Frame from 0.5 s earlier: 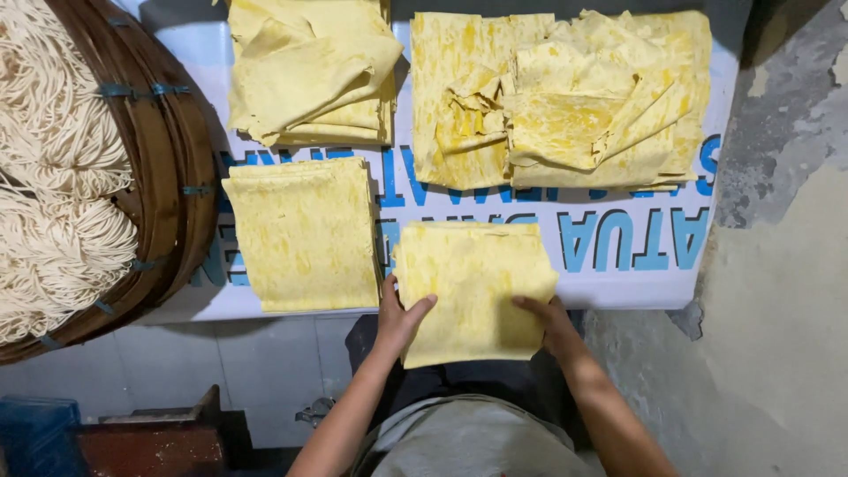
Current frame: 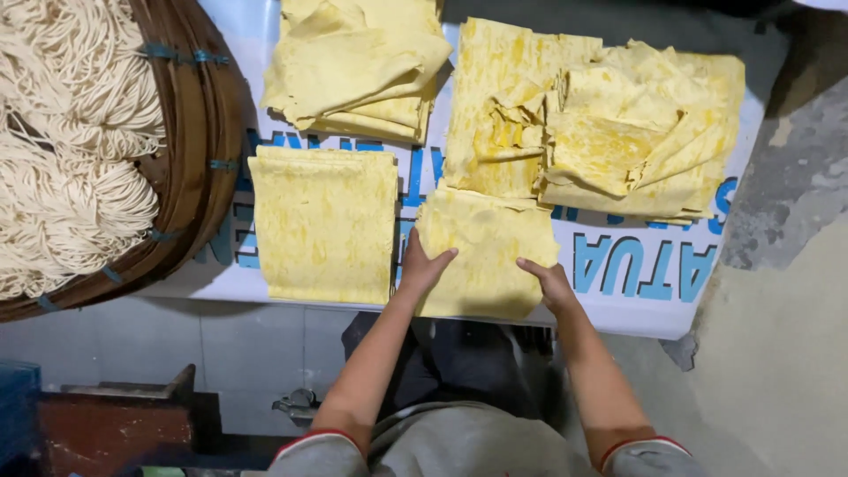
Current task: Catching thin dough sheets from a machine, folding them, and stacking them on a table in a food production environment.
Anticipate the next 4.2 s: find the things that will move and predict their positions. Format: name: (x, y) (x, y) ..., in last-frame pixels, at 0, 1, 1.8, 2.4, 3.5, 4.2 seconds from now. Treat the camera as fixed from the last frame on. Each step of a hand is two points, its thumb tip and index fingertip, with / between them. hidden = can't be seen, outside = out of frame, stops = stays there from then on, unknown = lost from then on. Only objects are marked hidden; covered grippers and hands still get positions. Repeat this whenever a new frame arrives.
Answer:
neat stack of yellow dough sheets: (484, 254) (460, 237) stops
neat stack of yellow dough sheets: (325, 225) (326, 222) (312, 226) (308, 193) stops
left hand: (456, 252)/(412, 228) (289, 213)/(279, 214) (274, 222)/(271, 228) (297, 49)/(264, 42) (283, 38)/(266, 37) (306, 68)/(253, 41)
right hand: (513, 258)/(527, 254) (379, 215)/(405, 214) (348, 229)/(371, 236) (389, 63)/(425, 77) (401, 105)/(423, 92) (382, 77)/(443, 65)

